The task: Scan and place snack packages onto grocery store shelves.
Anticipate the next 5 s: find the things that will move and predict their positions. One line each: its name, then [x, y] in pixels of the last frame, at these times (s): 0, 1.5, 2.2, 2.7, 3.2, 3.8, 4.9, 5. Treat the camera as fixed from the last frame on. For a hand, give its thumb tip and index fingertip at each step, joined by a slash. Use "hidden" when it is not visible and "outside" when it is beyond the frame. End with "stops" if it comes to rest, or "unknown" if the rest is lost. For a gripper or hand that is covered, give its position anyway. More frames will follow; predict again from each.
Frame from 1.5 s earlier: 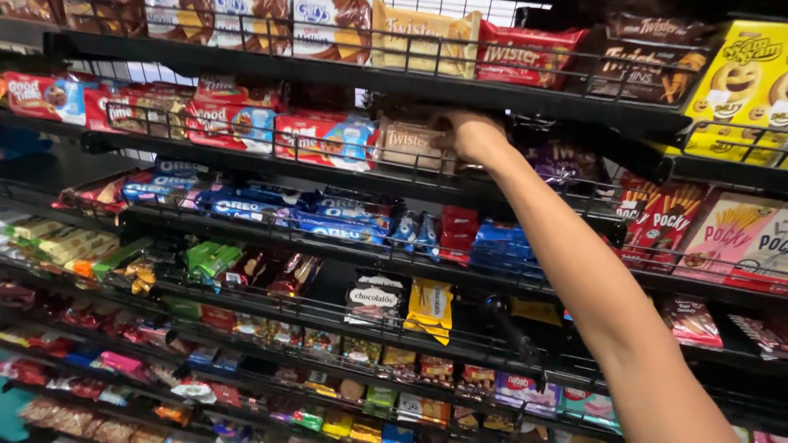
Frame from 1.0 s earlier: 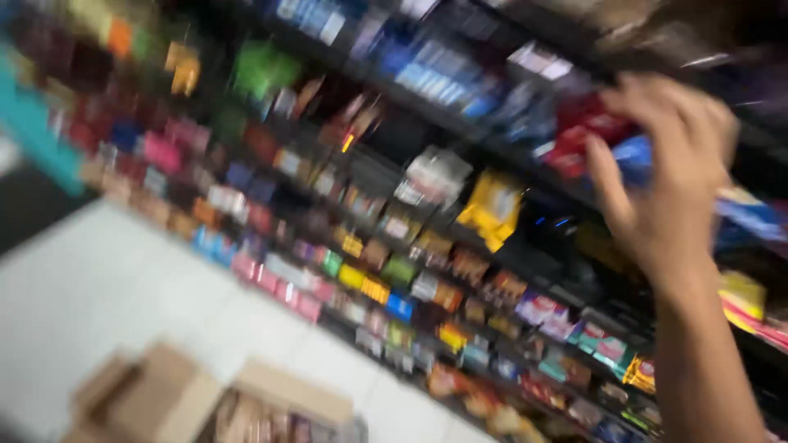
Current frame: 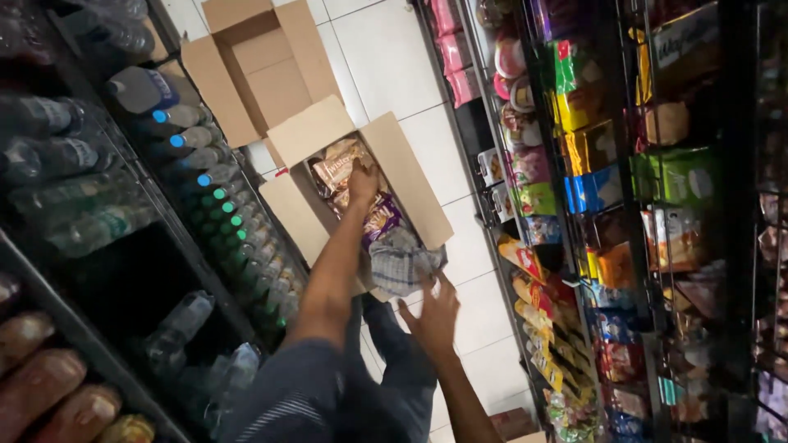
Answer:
checked cleaning cloth: [403, 262] [632, 352] [607, 385] outside outside outside outside outside
beige Twister snack pack: [341, 165] [662, 392] outside outside outside outside outside outside
left hand: [376, 165]/[360, 158] [611, 371]/[635, 369] [679, 441]/[712, 439] outside [652, 389]/[673, 374] [668, 438]/[686, 432] outside outside/[745, 442]
right hand: [401, 304]/[421, 272] [634, 436]/[688, 430] outside outside outside outside outside outside

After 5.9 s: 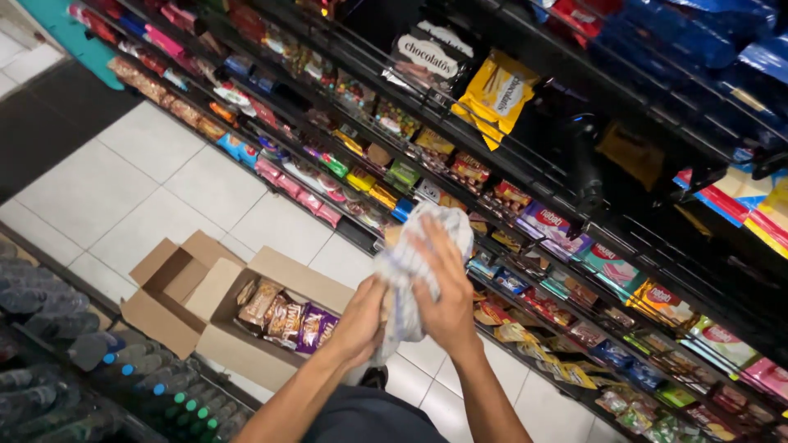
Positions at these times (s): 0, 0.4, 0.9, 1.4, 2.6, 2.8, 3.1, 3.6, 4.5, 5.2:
checked cleaning cloth: [419, 268] [394, 303] [389, 280] [341, 278] [373, 320] stops
black handheld barcode scanner: [584, 160] [584, 160] [584, 160] [584, 160] [584, 160] [584, 160] [584, 160] [584, 160] [603, 152] [443, 300]
beige Twister snack pack: [393, 241] [354, 249] [356, 243] [309, 248] [371, 257] [389, 251] [388, 263] [383, 261] [422, 230] [421, 226]
left hand: [383, 281]/[400, 269] [328, 240]/[366, 228] [343, 260]/[377, 250] [289, 257]/[336, 247] [354, 236]/[390, 246] [370, 229]/[406, 241] [371, 240]/[405, 252] [367, 239]/[400, 250] [413, 238]/[403, 225] [424, 223]/[425, 212]
right hand: [408, 281]/[405, 243] [401, 330]/[382, 302] [381, 328]/[365, 295] [340, 321]/[320, 297] unknown

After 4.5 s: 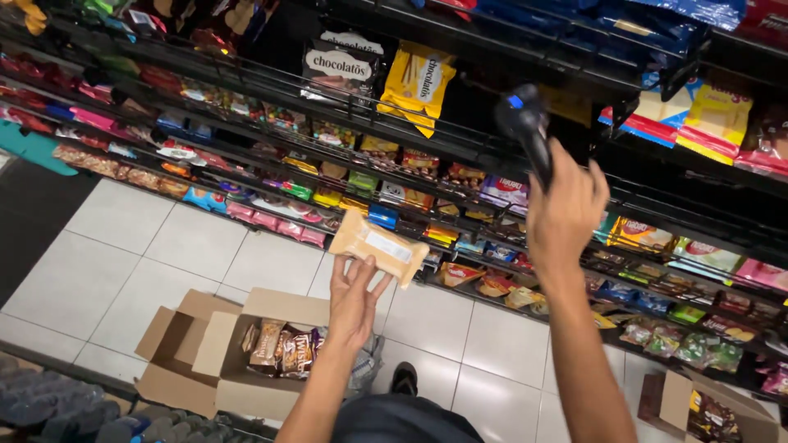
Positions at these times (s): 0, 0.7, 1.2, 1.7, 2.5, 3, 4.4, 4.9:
black handheld barcode scanner: [527, 127] [417, 314] [416, 312] [471, 234] [517, 86] hidden [522, 73] [522, 73]
beige Twister snack pack: [379, 247] [378, 243] [375, 241] [386, 233] [406, 203] [434, 228] outside outside
left hand: [371, 260]/[360, 247] [379, 240]/[379, 228] [378, 238]/[374, 226] [373, 246]/[377, 219] [376, 234]/[389, 211] [391, 225]/[420, 201] unknown
right hand: [532, 177]/[555, 144] [418, 335]/[421, 296] [417, 336]/[420, 296] [462, 268]/[474, 243] [512, 110]/[542, 94] [452, 195]/[447, 68] unknown

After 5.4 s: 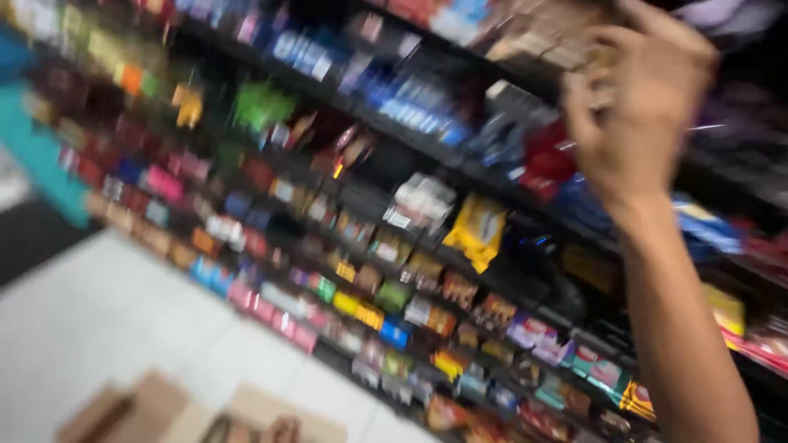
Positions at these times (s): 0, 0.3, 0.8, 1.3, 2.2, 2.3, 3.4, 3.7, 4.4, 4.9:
checked cleaning cloth: outside outside outside outside [390, 433] [388, 425] [495, 435] [495, 408] outside outside
beige Twister snack pack: hidden outside outside outside outside outside outside outside [405, 400] [407, 399]
left hand: [287, 442]/[283, 436] outside outside outside outside/[346, 425] [358, 422]/[372, 408] [452, 427]/[467, 420] [447, 407]/[463, 402] [413, 374]/[443, 368] [441, 388]/[446, 380]
right hand: [587, 104]/[602, 68] [407, 358]/[402, 350] outside outside [417, 420]/[405, 407] [398, 442]/[400, 391] outside/[496, 417] outside/[495, 398] outside outside

